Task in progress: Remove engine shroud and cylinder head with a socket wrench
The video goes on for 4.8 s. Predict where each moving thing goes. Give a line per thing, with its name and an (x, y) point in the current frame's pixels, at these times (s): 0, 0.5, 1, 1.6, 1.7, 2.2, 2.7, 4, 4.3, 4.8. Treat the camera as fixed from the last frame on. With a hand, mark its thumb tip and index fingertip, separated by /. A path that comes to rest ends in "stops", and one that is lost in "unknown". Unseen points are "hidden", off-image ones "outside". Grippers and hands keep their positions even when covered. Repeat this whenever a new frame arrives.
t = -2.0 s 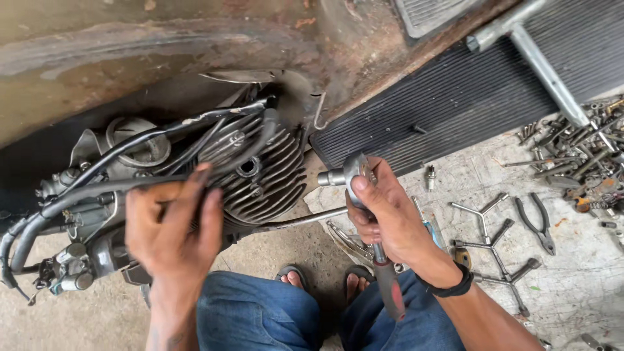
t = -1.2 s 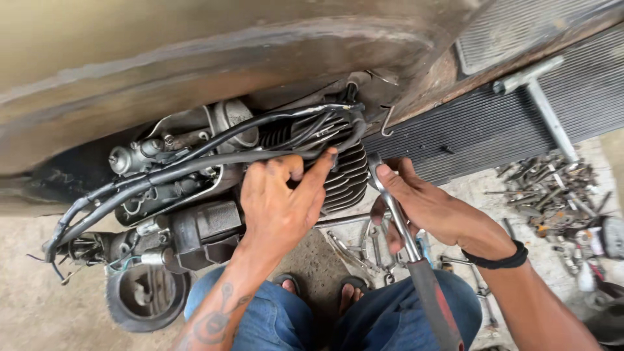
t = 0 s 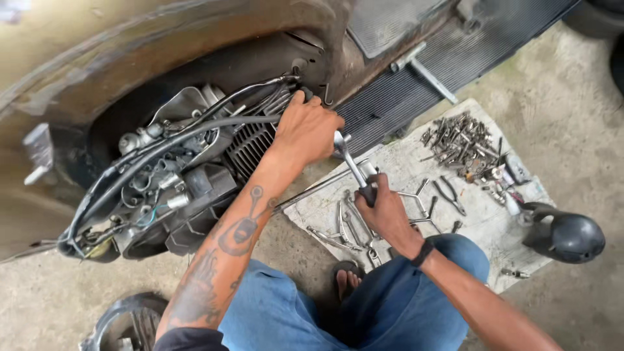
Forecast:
ratchet wrench with black and red grip: (359, 177) (365, 181) (355, 170) (362, 157) (360, 167) (366, 165) (354, 178) (353, 182) (363, 176) (374, 162)
grey rubber hose: (195, 130) (164, 139) (155, 137) (173, 128) (172, 135) (178, 128) (182, 130) (181, 131) (187, 126) (186, 124)
left hand: (326, 127)/(330, 128) (325, 126)/(330, 125) (325, 130)/(331, 129) (326, 127)/(332, 124) (324, 125)/(333, 122) (321, 118)/(334, 119) (320, 120)/(334, 124) (322, 128)/(334, 127) (321, 120)/(334, 116) (329, 121)/(338, 108)
right hand: (358, 192)/(368, 188) (362, 207)/(371, 208) (362, 190)/(378, 189) (362, 192)/(378, 190) (355, 204)/(378, 206) (363, 190)/(375, 195) (353, 197)/(369, 196) (358, 203)/(368, 195) (367, 194)/(378, 207) (362, 191)/(365, 190)

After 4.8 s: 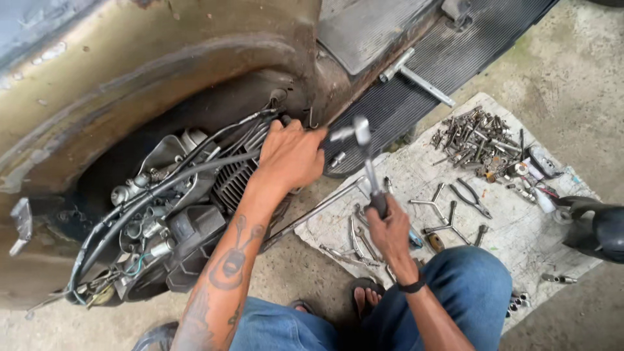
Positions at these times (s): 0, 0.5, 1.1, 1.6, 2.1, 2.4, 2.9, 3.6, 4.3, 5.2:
ratchet wrench with black and red grip: (373, 182) (367, 171) (339, 146) (333, 158) (361, 160) (366, 173) (367, 168) (365, 168) (342, 188) (329, 175)
chrome socket: (341, 135) (329, 126) hidden hidden (319, 110) (332, 120) (337, 119) (332, 122) hidden hidden
grey rubber hose: (175, 175) (185, 174) (173, 186) (188, 196) (184, 179) (168, 166) (94, 187) (94, 187) (94, 187) (172, 195)
left hand: (316, 151)/(325, 137) (337, 136)/(329, 130) (289, 146)/(297, 136) (293, 141)/(274, 134) (278, 108)/(267, 108) (303, 113)/(303, 93) outside outside (312, 36)/(304, 13) (284, 125)/(294, 126)
right hand: (365, 214)/(368, 212) (368, 200)/(362, 183) (331, 138)/(327, 110) (315, 135)/(310, 108) (343, 131)/(340, 112) (360, 140)/(355, 126) (355, 134)/(353, 126) (353, 140)/(351, 129) (308, 143)/(309, 134) (298, 164)/(305, 148)

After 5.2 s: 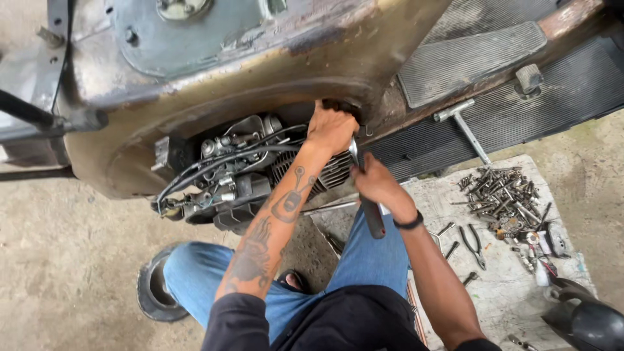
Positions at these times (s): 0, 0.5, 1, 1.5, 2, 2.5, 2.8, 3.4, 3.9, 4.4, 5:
ratchet wrench with black and red grip: (365, 187) (363, 184) (363, 182) (364, 178) (365, 181) (363, 169) (361, 177) (360, 184) (363, 185) (373, 182) (370, 189)
left hand: (343, 132)/(350, 134) (349, 136)/(349, 133) (352, 135)/(349, 133) (348, 130)/(346, 133) (347, 127)/(346, 132) (346, 132)/(345, 134) (346, 129)/(348, 134) (346, 137)/(351, 135) (348, 144)/(357, 143) (336, 143)/(353, 137) (339, 146)/(351, 142)
right hand: (345, 171)/(353, 158) (357, 193)/(363, 193) (358, 202)/(371, 194) (355, 195)/(366, 190) (356, 197)/(367, 185) (348, 186)/(359, 185) (357, 201)/(366, 181) (354, 210)/(369, 203) (362, 214)/(369, 207) (366, 206)/(374, 191) (370, 211)/(380, 196)

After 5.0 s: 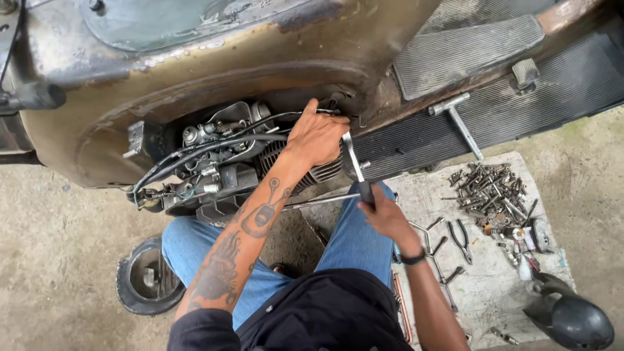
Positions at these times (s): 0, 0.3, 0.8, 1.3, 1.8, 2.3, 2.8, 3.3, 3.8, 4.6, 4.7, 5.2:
ratchet wrench with black and red grip: (362, 179) (365, 163) (359, 169) (360, 172) (359, 177) (354, 177) (353, 178) (350, 178) (353, 179) (368, 182) (363, 187) (341, 165)
chrome socket: hidden hidden hidden hidden hidden hidden hidden hidden hidden (357, 127) (351, 134) (314, 151)
left hand: (331, 134)/(343, 130) (330, 132)/(343, 127) (328, 133)/(343, 127) (330, 132)/(344, 128) (334, 132)/(341, 131) (332, 130)/(344, 127) (332, 133)/(345, 129) (332, 134)/(343, 130) (331, 133)/(344, 128) (352, 143)/(357, 122) (348, 148)/(356, 125) (318, 153)/(323, 144)
right hand: (362, 203)/(372, 186) (364, 183)/(370, 186) (350, 179)/(353, 178) (351, 182)/(353, 177) (348, 179)/(351, 180) (340, 184)/(346, 180) (341, 180)/(354, 171) (335, 181)/(347, 166) (340, 161)/(344, 154) (372, 159)/(374, 139) (364, 161)/(362, 140) (332, 123)/(331, 127)

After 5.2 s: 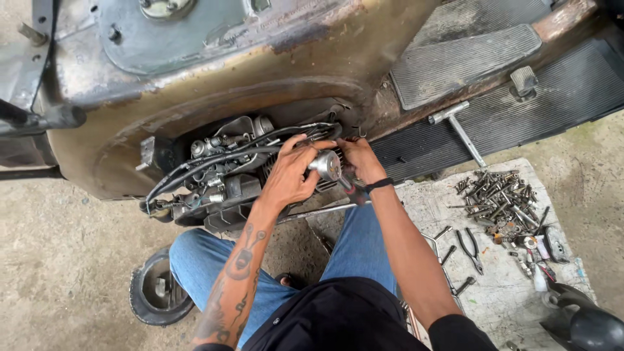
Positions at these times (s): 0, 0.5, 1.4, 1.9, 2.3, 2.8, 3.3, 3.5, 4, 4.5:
ratchet wrench with black and red grip: (341, 179) (335, 175) (336, 175) (339, 176) (341, 177) (353, 189) (395, 232) (399, 233) (452, 178) (440, 164)
chrome socket: (315, 166) (308, 165) (309, 164) (313, 161) (314, 162) (332, 179) (374, 204) (373, 200) (361, 178) (354, 181)
left hand: (319, 167)/(324, 159) (314, 165)/(320, 162) (313, 166)/(317, 165) (313, 167)/(323, 165) (313, 165)/(323, 165) (330, 182)/(344, 172) (374, 214)/(377, 196) (378, 207)/(372, 197) (368, 187)/(366, 171) (358, 189)/(355, 172)
right hand: (335, 139)/(335, 143) (341, 139)/(339, 144) (337, 137)/(337, 142) (338, 137)/(332, 143) (340, 142)/(333, 146) (353, 172)/(345, 179) (392, 198)/(382, 206) (391, 192)/(388, 202) (414, 147)/(426, 145) (405, 145)/(419, 141)

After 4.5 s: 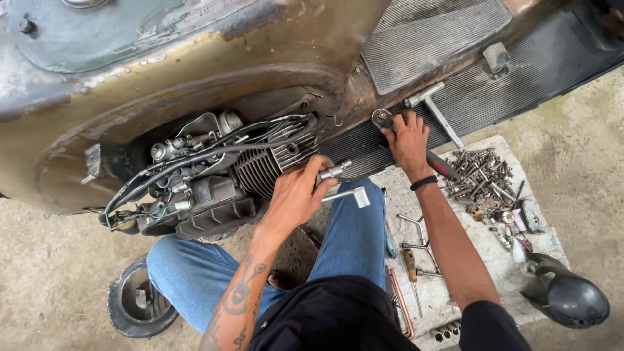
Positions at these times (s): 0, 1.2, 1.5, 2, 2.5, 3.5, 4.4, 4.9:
left hand: (333, 181)/(330, 164) (299, 142)/(304, 137) (300, 144)/(307, 136) (288, 134)/(291, 130) (285, 126)/(280, 120) stops
right hand: (381, 130)/(395, 125) (313, 129)/(315, 133) (316, 132)/(315, 137) (316, 128)/(319, 134) (310, 127)/(317, 135) (302, 124)/(317, 132) (309, 126)/(310, 129) (307, 125)/(309, 134)

